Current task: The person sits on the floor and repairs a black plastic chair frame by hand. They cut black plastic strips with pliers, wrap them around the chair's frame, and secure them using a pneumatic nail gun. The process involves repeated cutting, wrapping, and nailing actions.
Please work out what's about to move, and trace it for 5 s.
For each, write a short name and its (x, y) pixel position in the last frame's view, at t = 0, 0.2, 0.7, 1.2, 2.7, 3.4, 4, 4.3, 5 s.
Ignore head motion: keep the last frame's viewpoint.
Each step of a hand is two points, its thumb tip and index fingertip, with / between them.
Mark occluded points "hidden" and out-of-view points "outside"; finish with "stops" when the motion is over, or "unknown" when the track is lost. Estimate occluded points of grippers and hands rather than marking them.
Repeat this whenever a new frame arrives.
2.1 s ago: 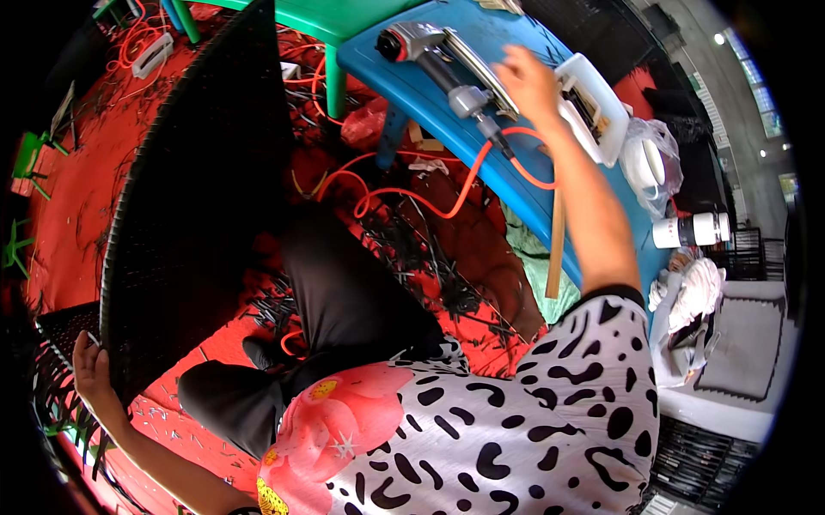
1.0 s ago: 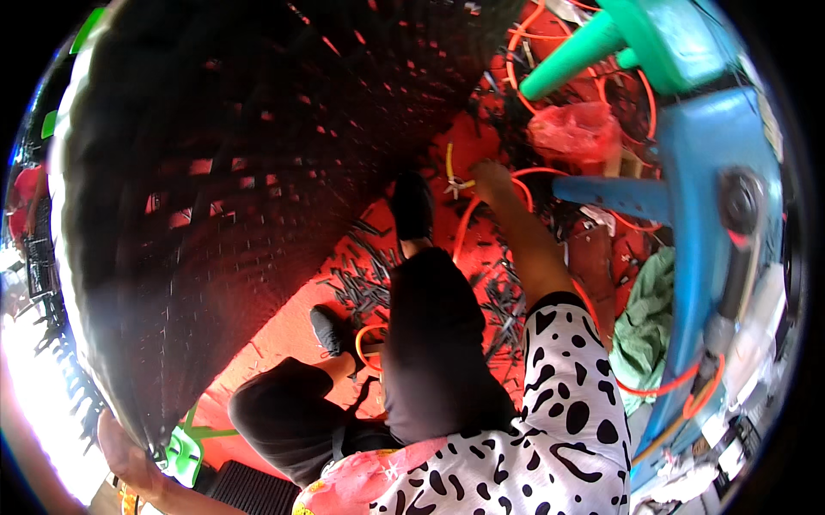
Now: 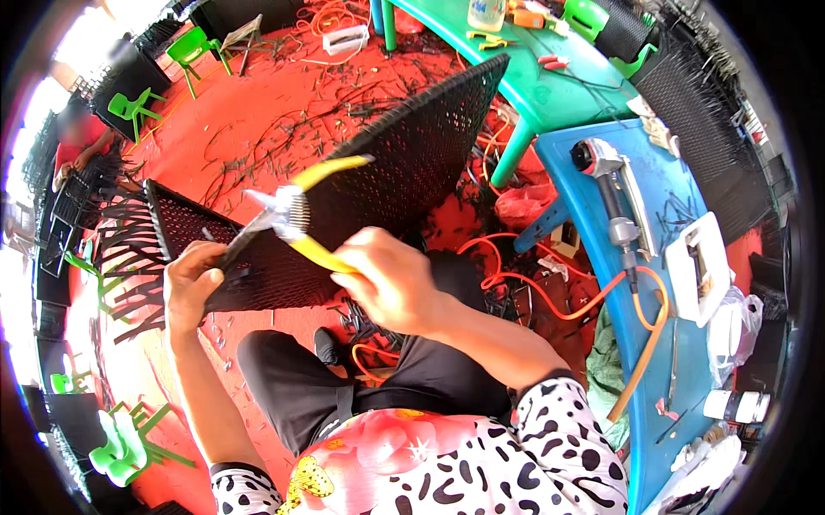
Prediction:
black woven chair frame: (355, 193) (343, 221) (346, 252) (341, 257) (277, 314) (369, 244) (311, 297) (276, 333) (251, 321)
yellow-handled cutting pliers: (294, 212) (202, 250) (222, 263) (237, 269) (313, 261) (703, 343) (676, 376) hidden hidden
left hand: (221, 271)/(224, 248) (228, 284)/(240, 273) (244, 294)/(252, 298) (255, 305)/(258, 304) (246, 314)/(218, 269) (241, 294)/(244, 292) (224, 285)/(240, 272) (258, 355)/(266, 352) (347, 422)/(333, 407)
right hand: (338, 278)/(341, 259) (252, 293)/(257, 283) (259, 298)/(227, 210) (267, 309)/(228, 219) (330, 260)/(320, 240) (690, 340)/(702, 340) (690, 331)/(703, 323) (538, 264)/(539, 238) (253, 308)/(246, 299)

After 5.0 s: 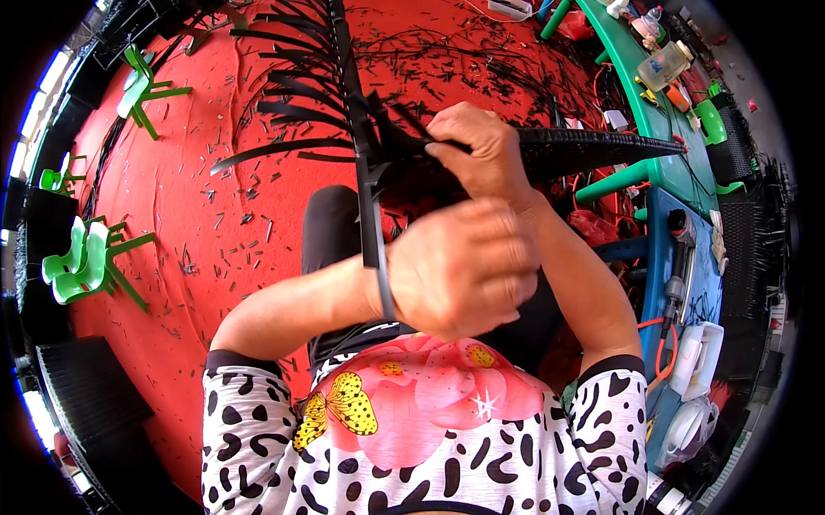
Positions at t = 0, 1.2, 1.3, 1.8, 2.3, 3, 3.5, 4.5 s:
black woven chair frame: (419, 161) (464, 165) (469, 162) (478, 159) (479, 158) (480, 152) (477, 155) (466, 172)
black plastic strip: (410, 122) (474, 86) (461, 88) (446, 133) (443, 137) (448, 124) (449, 133) (476, 180)
left hand: (511, 308)/(525, 282) (454, 167)/(439, 157) (453, 169)/(439, 157) (445, 166)/(457, 142) (442, 164)/(460, 139) (429, 162)/(459, 132) (427, 160)/(455, 135) (435, 183)/(447, 160)
right hand: (430, 150)/(435, 136) (461, 81)/(472, 105) (444, 69)/(458, 89) (432, 122)/(436, 119) (452, 138)/(435, 134) (454, 121)/(437, 117) (460, 142)/(448, 146) (478, 201)/(494, 198)

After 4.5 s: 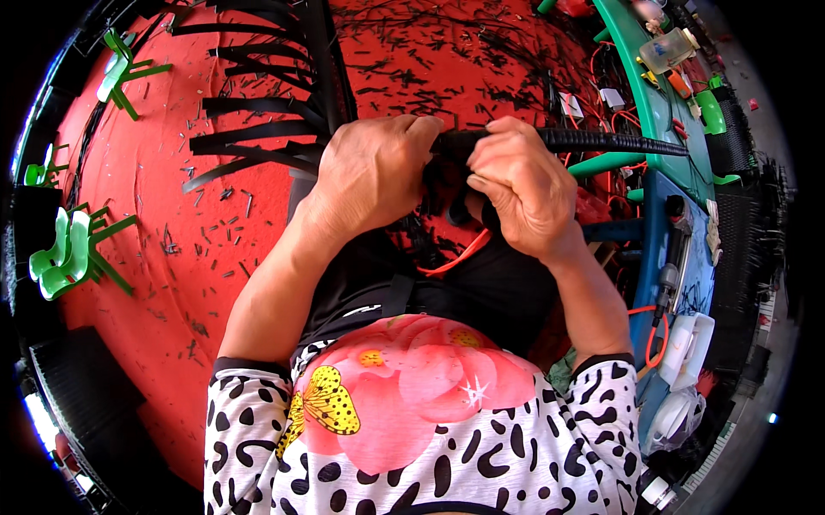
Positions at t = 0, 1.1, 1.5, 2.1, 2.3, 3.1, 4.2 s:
black woven chair frame: (454, 144) (526, 137) (493, 138) (463, 132) (455, 132) (353, 91) (500, 147)
gray pneumatic nail gun: (675, 245) (675, 245) (670, 238) (732, 202) (619, 203) (542, 197) (672, 237)
orange air hose: (641, 310) (641, 310) (589, 318) (639, 235) (569, 386) (493, 416) (609, 295)
left hand: (418, 157)/(433, 131) (406, 127)/(416, 105) (400, 134)/(409, 112) (412, 139)/(427, 116) (416, 139)/(425, 123) (426, 140)/(431, 138) (419, 124)/(414, 114)
right hand: (466, 178)/(485, 175) (639, 167)/(655, 166) (653, 241)/(661, 253) (714, 230)/(713, 226) (600, 285)/(588, 258) (537, 296)/(523, 222) (659, 242)/(667, 245)

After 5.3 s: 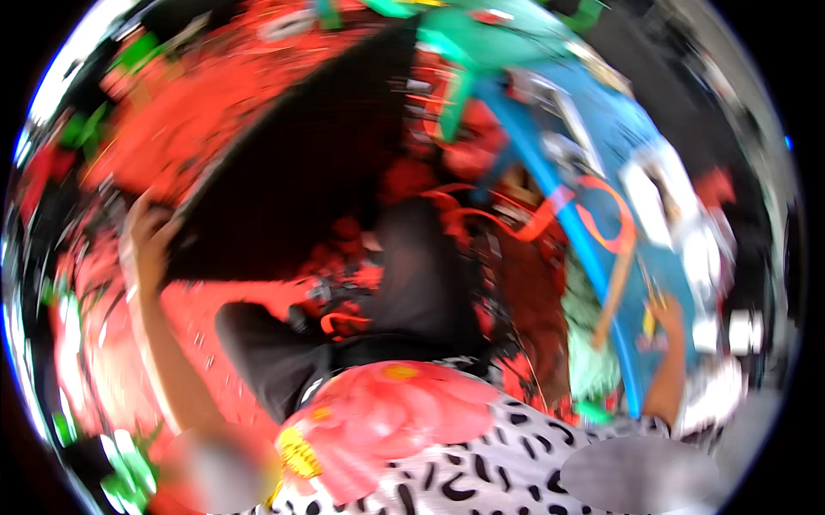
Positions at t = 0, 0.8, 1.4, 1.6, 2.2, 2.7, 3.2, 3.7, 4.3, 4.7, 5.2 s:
black woven chair frame: (297, 180) (223, 250) (214, 238) (188, 260) (187, 281) (200, 224) (204, 275) (207, 284) (195, 264) (204, 257) (197, 261)
yellow-handled cutting pliers: (651, 309) (233, 209) (291, 161) (616, 192) (638, 247) (650, 288) stops
black plastic strip: hidden hidden hidden hidden (215, 230) (218, 219) (222, 222) (196, 230) (241, 224) (221, 218) (237, 223)
left hand: (171, 222)/(171, 216) (204, 227)/(202, 221) (218, 268)/(204, 225) (163, 285)/(170, 199) (144, 269)/(168, 191) (166, 261)/(139, 225) (240, 255)/(230, 258) (248, 263)/(238, 260) (234, 269)/(226, 243) stops
right hand: (649, 308)/(659, 302) (267, 217)/(259, 184) (336, 163)/(333, 134) (606, 190)/(620, 176) (253, 246)/(230, 221) (218, 245)/(213, 233) (217, 242)/(236, 247) (198, 249)/(225, 254) (222, 228)/(235, 218) (230, 218)/(220, 220) (234, 213)/(226, 220)

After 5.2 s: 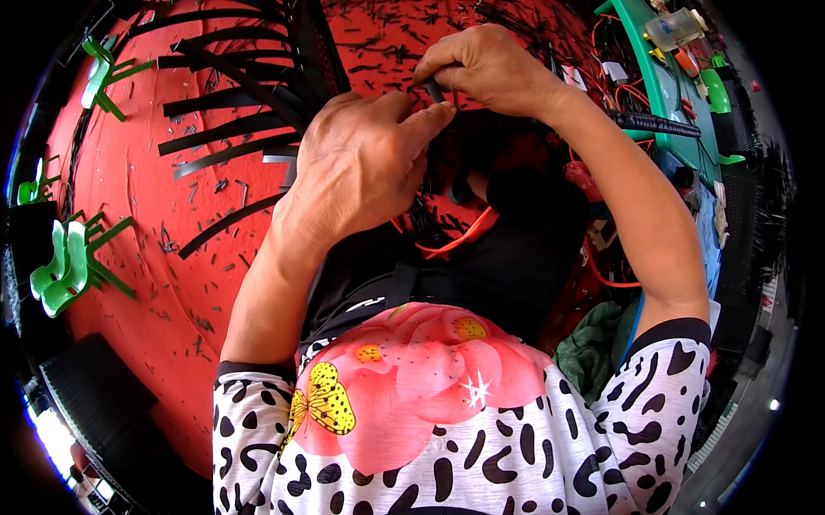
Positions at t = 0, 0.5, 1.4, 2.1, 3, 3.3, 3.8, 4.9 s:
black woven chair frame: (470, 126) (462, 110) (442, 135) (447, 141) (529, 143) (558, 138) (484, 136) (323, 100)
gray pneumatic nail gun: (690, 232) (690, 232) (690, 232) (690, 232) (690, 232) (696, 211) (686, 220) (589, 235)
black plastic strip: (433, 90) (432, 97) (439, 111) (447, 116) hidden hidden hidden hidden
left hand: (415, 138)/(447, 106) (412, 142)/(447, 107) (417, 137)/(437, 110) (423, 144)/(421, 122) (410, 146)/(426, 117) (404, 146)/(419, 119) (412, 152)/(422, 118) (437, 146)/(429, 137)
right hand: (442, 79)/(419, 76) (440, 92)/(414, 91) (443, 151)/(449, 119) (444, 100)/(456, 91) (454, 72)/(461, 62) (680, 185)/(696, 194) (678, 224)/(682, 228) (569, 342)/(573, 326)

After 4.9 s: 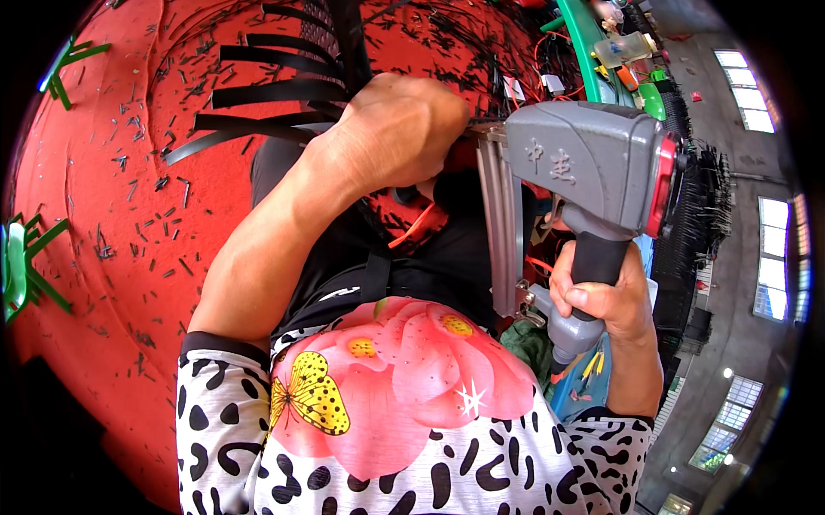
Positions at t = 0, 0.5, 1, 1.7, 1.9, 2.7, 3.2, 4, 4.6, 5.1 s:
black woven chair frame: (361, 71) (363, 71) (467, 135) (483, 112) (472, 96) (467, 102) (459, 113) (506, 125) (480, 124) (450, 124)
yellow-handled cutting pliers: (594, 360) (594, 360) (594, 360) (594, 360) (602, 357) (636, 340) (518, 108) (607, 182) hidden hidden
gray pneumatic nail gun: (580, 206) (578, 205) (634, 215) (624, 225) stops
orange air hose: hidden (552, 371) (599, 337) (571, 286) stops
black plastic strip: hidden hidden hidden hidden hidden (413, 31) (450, 77) hidden hidden hidden
left hand: (430, 135)/(424, 126) (435, 138)/(434, 130) (425, 135)/(434, 111) (344, 59)/(364, 6) (327, 34)/outside (405, 43)/(421, 4) (434, 72)/(447, 67) (486, 149)/(484, 79) (475, 72)/(471, 21) (472, 68)/outside
right hand: (571, 292)/(568, 282) (565, 285)/(559, 277) (631, 263)/(615, 221) (610, 228)/(622, 225) (628, 242)/(636, 246) (625, 345)/(637, 332) (507, 138)/(540, 101) (586, 186)/(604, 172) (578, 217)/(587, 196) (448, 122)/(461, 116)

